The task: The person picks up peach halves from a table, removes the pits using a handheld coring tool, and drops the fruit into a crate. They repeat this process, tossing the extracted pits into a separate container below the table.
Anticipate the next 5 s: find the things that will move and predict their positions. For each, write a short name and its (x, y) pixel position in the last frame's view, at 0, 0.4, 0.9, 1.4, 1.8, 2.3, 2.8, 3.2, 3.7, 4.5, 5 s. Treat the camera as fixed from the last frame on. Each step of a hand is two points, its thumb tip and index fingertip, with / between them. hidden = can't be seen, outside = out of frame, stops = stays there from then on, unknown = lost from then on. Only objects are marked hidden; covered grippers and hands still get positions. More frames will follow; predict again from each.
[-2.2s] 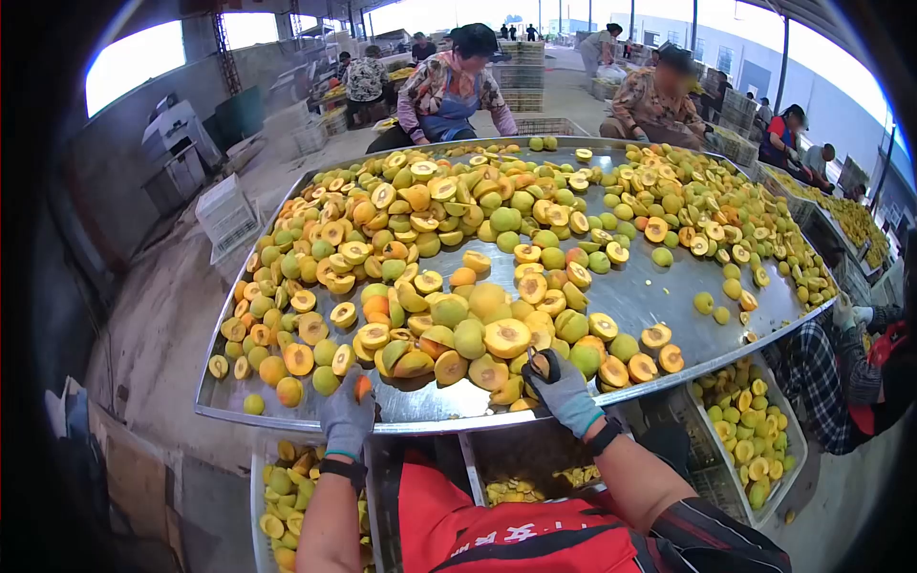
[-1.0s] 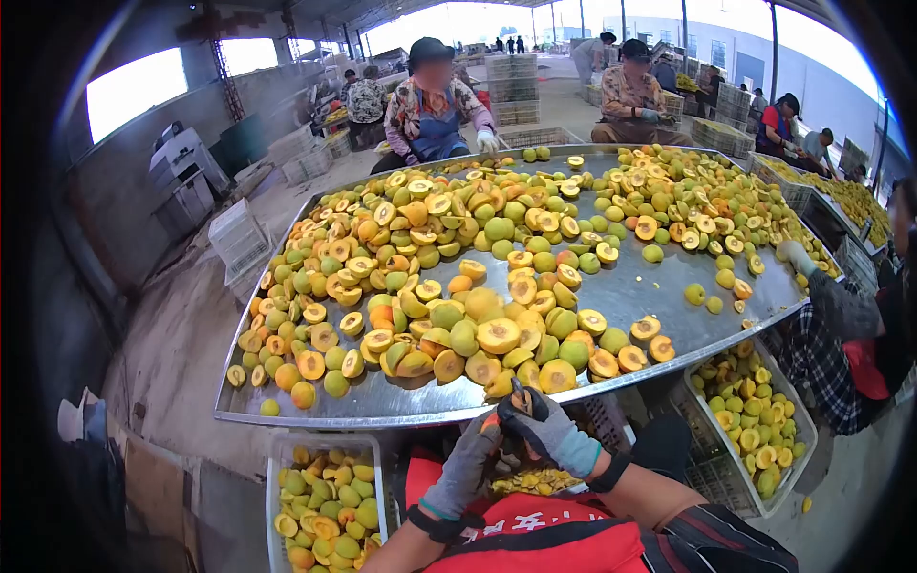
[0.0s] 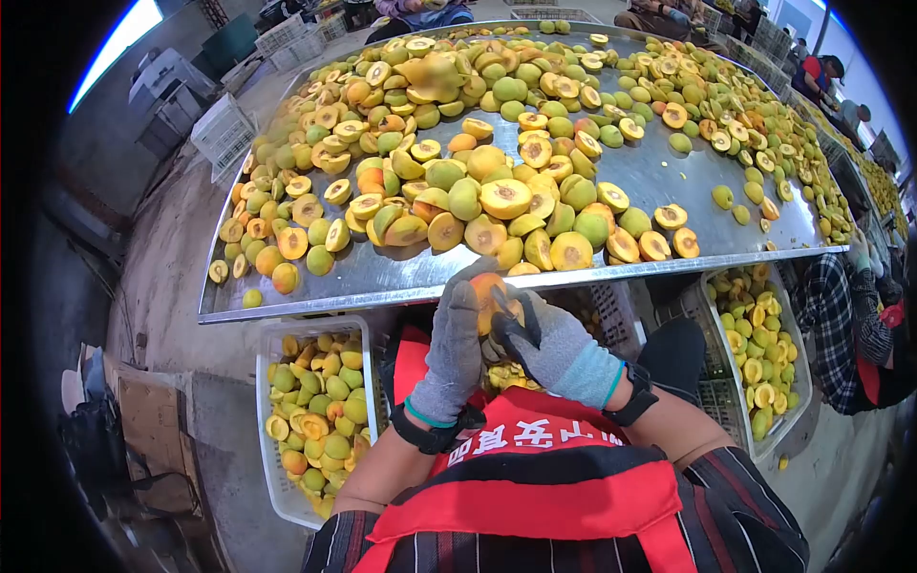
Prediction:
wooden-handled coring tool: (513, 309) (533, 359) (607, 350) (608, 346) (601, 345) (560, 297) (535, 327) (527, 346) (543, 377) (594, 369) (599, 362)
yellow peach half: (509, 254) (509, 254) (509, 254) (509, 254) (508, 236) (516, 320) (502, 311) (507, 314) (521, 325) (402, 335) hidden
left hand: (460, 289)/(487, 269) (487, 287)/(509, 281) (494, 286)/(505, 276) (470, 282)/(447, 251) (516, 256)/(506, 230) (477, 294)/(530, 291) (481, 315)/(494, 272) (514, 313)/(515, 285) (503, 310)/(531, 300) (408, 322)/(399, 304) (544, 274)/(521, 264)
right hand: (502, 327)/(509, 295) (503, 338)/(505, 348) (604, 313)/(589, 342) (607, 312)/(585, 340) (598, 305)/(578, 331) (539, 301)/(536, 289) (523, 345)/(540, 334) (510, 357)/(518, 348) (514, 380)/(510, 383) (579, 339)/(568, 364) (602, 316)/(569, 334)

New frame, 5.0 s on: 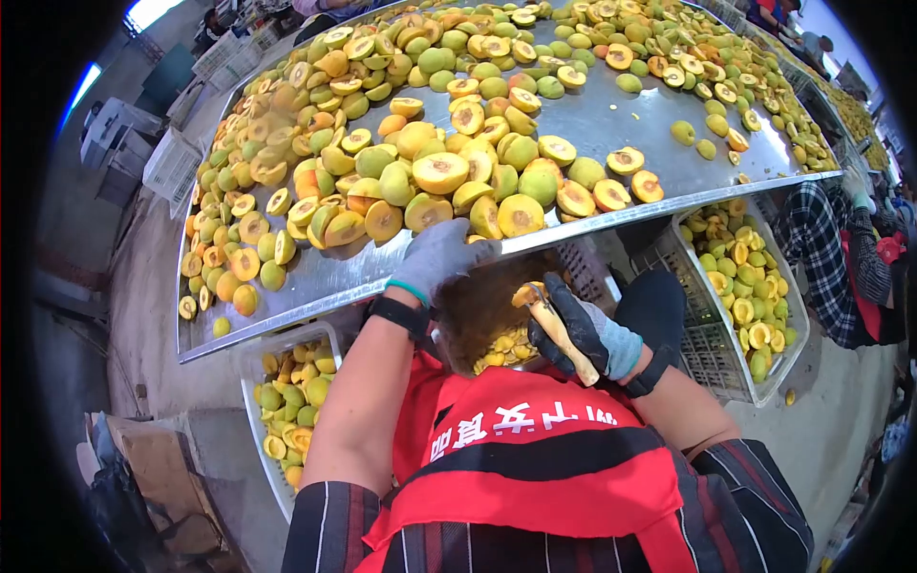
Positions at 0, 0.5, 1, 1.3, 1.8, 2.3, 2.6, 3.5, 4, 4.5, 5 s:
wooden-handled coring tool: (559, 335) (525, 328) (523, 341) (526, 333) (496, 322) (506, 364) (523, 336) (572, 314) (578, 315) (531, 289) (490, 296)
small yellow-orange peach half: (476, 241) (447, 272) (457, 297) (461, 304) (456, 303) (470, 302) (480, 290) hidden hidden hidden hidden
yellow peach half: (486, 218) (486, 218) (486, 218) (486, 218) (486, 218) (486, 218) (486, 218) (486, 218) (483, 221) (480, 275) (433, 287)
peach pit with yellow flesh: (529, 295) (487, 284) (496, 284) hidden hidden hidden hidden hidden hidden hidden hidden
left hand: (487, 247)/(464, 239) (418, 256)/(457, 252) (431, 286)/(456, 266) (423, 292)/(462, 279) (430, 288)/(461, 268) (442, 287)/(479, 279) (453, 272)/(492, 265) (308, 360)/(290, 332) (479, 230)/(455, 216) (475, 285)/(477, 241) (398, 278)/(433, 247)
right hand: (554, 284)/(521, 309) (518, 282)/(493, 313) (485, 314)/(495, 332) (514, 295)/(497, 313) (477, 318)/(482, 328) (477, 325)/(477, 364) (513, 294)/(503, 346) (568, 269)/(554, 316) (579, 269)/(557, 312) (503, 261)/(497, 264) (471, 306)/(484, 292)

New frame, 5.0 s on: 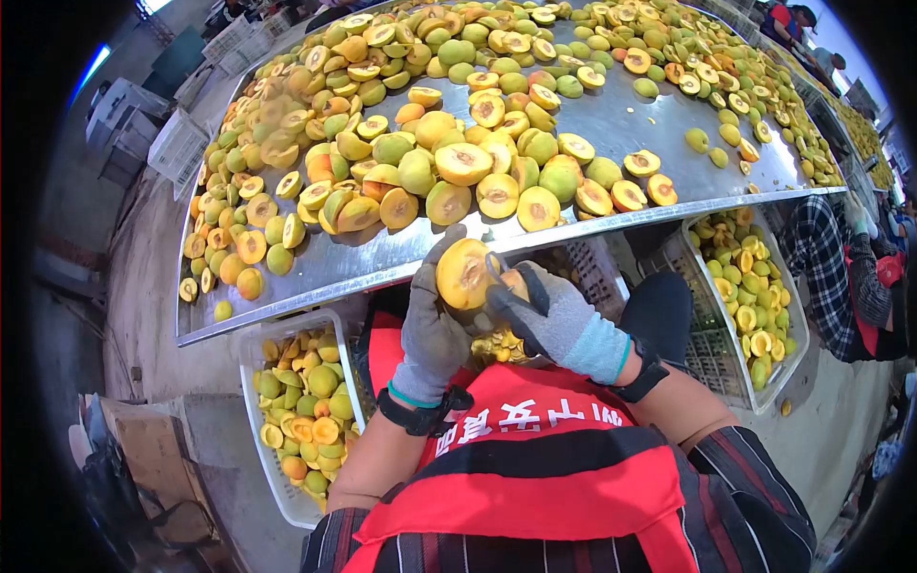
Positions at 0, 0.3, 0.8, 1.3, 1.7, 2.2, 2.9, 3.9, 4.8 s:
wooden-handled coring tool: (514, 288) (511, 290) (513, 347) (507, 335) (528, 335) (561, 325) (571, 323) (531, 310) (520, 343)
yellow peach half: (466, 274) (474, 276) (478, 299) (480, 284) (488, 268) (448, 263) hidden hidden hidden
yellow-green peach half: (447, 202) (447, 202) (447, 202) (447, 202) (447, 202) (447, 202) (453, 199) (452, 263) (468, 273)
left hand: (422, 264)/(457, 235) (448, 269)/(465, 239) (460, 265)/(489, 264) (463, 256)/(486, 255) (461, 241)/(488, 227) (423, 256)/(440, 238) (463, 209)/(432, 198) (427, 274)/(444, 235) (437, 279)/(463, 227)
right hand: (496, 296)/(506, 283) (490, 302)/(500, 293) (473, 341)/(482, 352) (470, 339)/(473, 345) (496, 292)/(497, 328) (534, 302)/(532, 328) (569, 278)/(549, 313) (507, 292)/(501, 300) (504, 290)/(493, 329)

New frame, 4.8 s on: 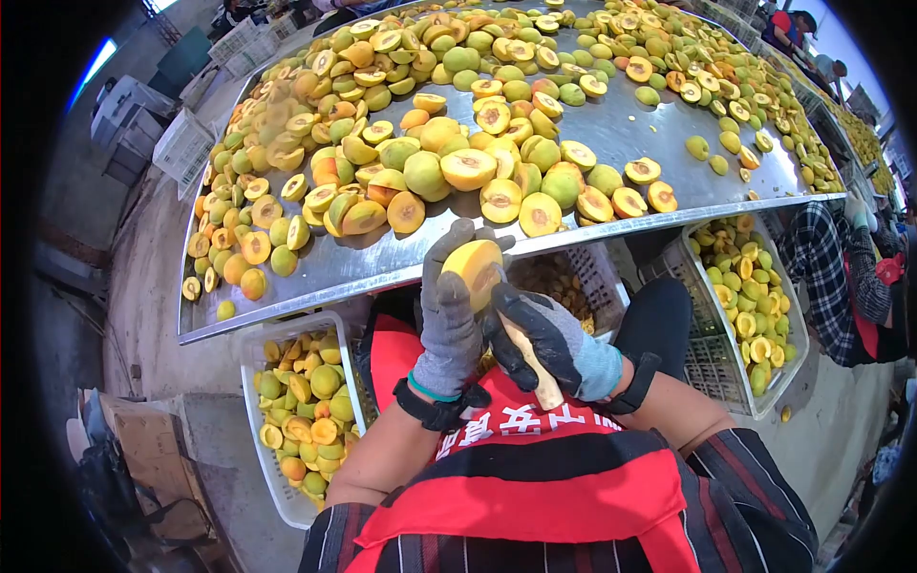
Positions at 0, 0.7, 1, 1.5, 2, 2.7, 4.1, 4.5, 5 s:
wooden-handled coring tool: (521, 344) (506, 314) (505, 318) (513, 340) (500, 325) (491, 309) (512, 337) (505, 339) (495, 338)
left hand: (441, 279)/(467, 230) (465, 280)/(456, 238) (465, 275)/(458, 243) (441, 253)/(473, 234) (448, 264)/(464, 243) (462, 265)/(459, 234) (470, 261)/(489, 246) (456, 266)/(477, 244) (450, 257)/(480, 251)
right hand: (506, 291)/(494, 329) (478, 317)/(490, 314) (479, 327)/(487, 325) (476, 309)/(482, 334) (469, 321)/(472, 315) (470, 338)/(471, 317) (481, 323)/(500, 341) (484, 313)/(500, 330) (454, 344)/(470, 356)

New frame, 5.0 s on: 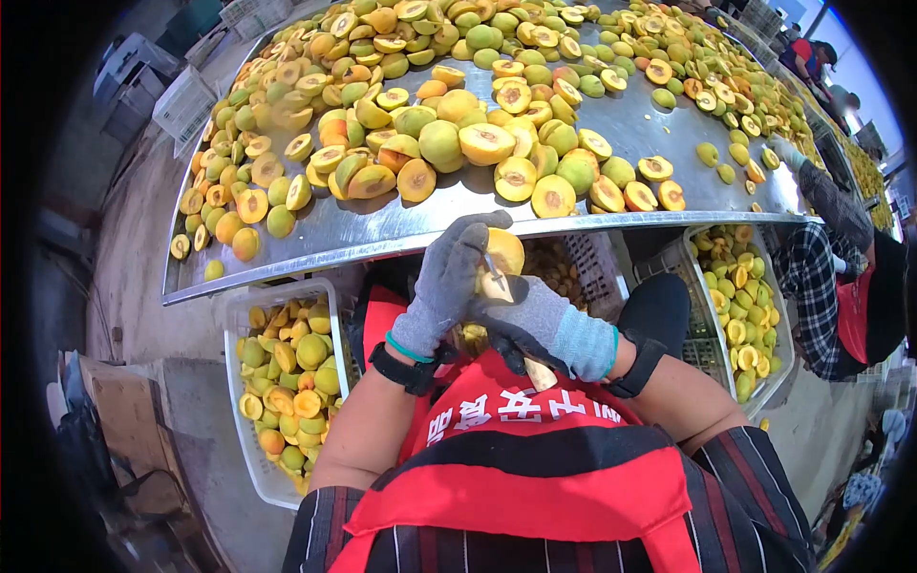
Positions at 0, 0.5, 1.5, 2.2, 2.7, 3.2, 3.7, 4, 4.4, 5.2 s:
wooden-handled coring tool: (512, 312) (532, 319) (564, 316) (570, 302) (524, 293) (509, 310) (534, 329) (554, 323) (579, 326) (558, 312)
yellow-green peach half: (500, 255) (508, 265) (310, 368) hidden hidden hidden hidden hidden hidden hidden
yellow-orange peach half: (415, 180) (415, 180) (415, 180) (425, 183) (466, 253) (476, 261) (483, 265) (502, 240) (354, 349) hidden
large blushed yellow peach half: (371, 182) (371, 182) (371, 182) (371, 182) (371, 182) (371, 182) (371, 182) (371, 182) (371, 182) (402, 194)
peach pit with yellow flesh: hidden hidden hidden hidden hidden hidden hidden (517, 272) (554, 299) (534, 274)
left hand: (472, 225)/(500, 223) (481, 232)/(517, 234) (307, 343)/(305, 330) (433, 185)/(417, 175) (464, 250)/(471, 226) (471, 263)/(463, 221) (476, 262)/(487, 226) (474, 225)/(496, 215) (355, 325)/(361, 311) (418, 215)/(409, 187)
right hand: (469, 315)/(483, 330) (511, 305)/(504, 330) (543, 290)/(533, 298) (552, 272)/(538, 293) (500, 273)/(496, 293) (484, 304)/(490, 300) (508, 285)/(502, 333) (541, 284)/(532, 325) (551, 314)/(561, 320) (536, 295)/(538, 316)

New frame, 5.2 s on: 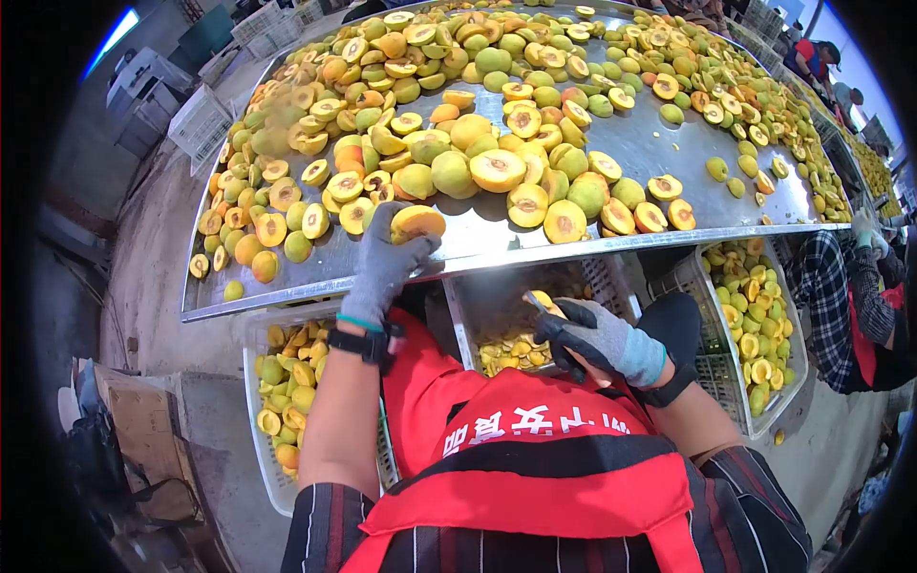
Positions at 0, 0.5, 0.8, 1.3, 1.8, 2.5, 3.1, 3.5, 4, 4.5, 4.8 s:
wooden-handled coring tool: (567, 338) (560, 346) (552, 335) (537, 327) (520, 348) (540, 352) (547, 357) (574, 344) (585, 342) (516, 312) (518, 313)
large blushed yellow peach half: (417, 223) (477, 302) (502, 308) (495, 310) (497, 318) (492, 285) (484, 280) (316, 398) hidden hidden hidden
green peach half: (384, 226) (384, 226) (384, 226) (384, 226) (384, 226) (384, 226) (384, 226) (384, 226) (407, 224) (465, 296) (476, 301)
peach pit with yellow flesh: (545, 302) (524, 320) hidden hidden hidden hidden hidden hidden hidden hidden hidden
peach pit with yellow flesh: hidden hidden hidden hidden hidden hidden (523, 309) (556, 313) hidden hidden hidden
left hand: (434, 244)/(424, 216) (487, 319)/(482, 272) (515, 345)/(500, 278) (481, 324)/(487, 268) (485, 292)/(504, 286) (488, 283)/(488, 251) (442, 267)/(475, 256) (298, 343)/(281, 319) (417, 242)/(402, 216) (424, 279)/(465, 246) (449, 288)/(472, 252)
right hand: (546, 323)/(549, 341) (540, 326)/(540, 337) (533, 323)/(529, 335) (520, 321)/(519, 336) (499, 349)/(508, 359) (515, 307)/(509, 349) (534, 322)/(530, 364) (554, 331)/(555, 341) (577, 305)/(562, 333) (499, 324)/(495, 311) (501, 330)/(498, 312)

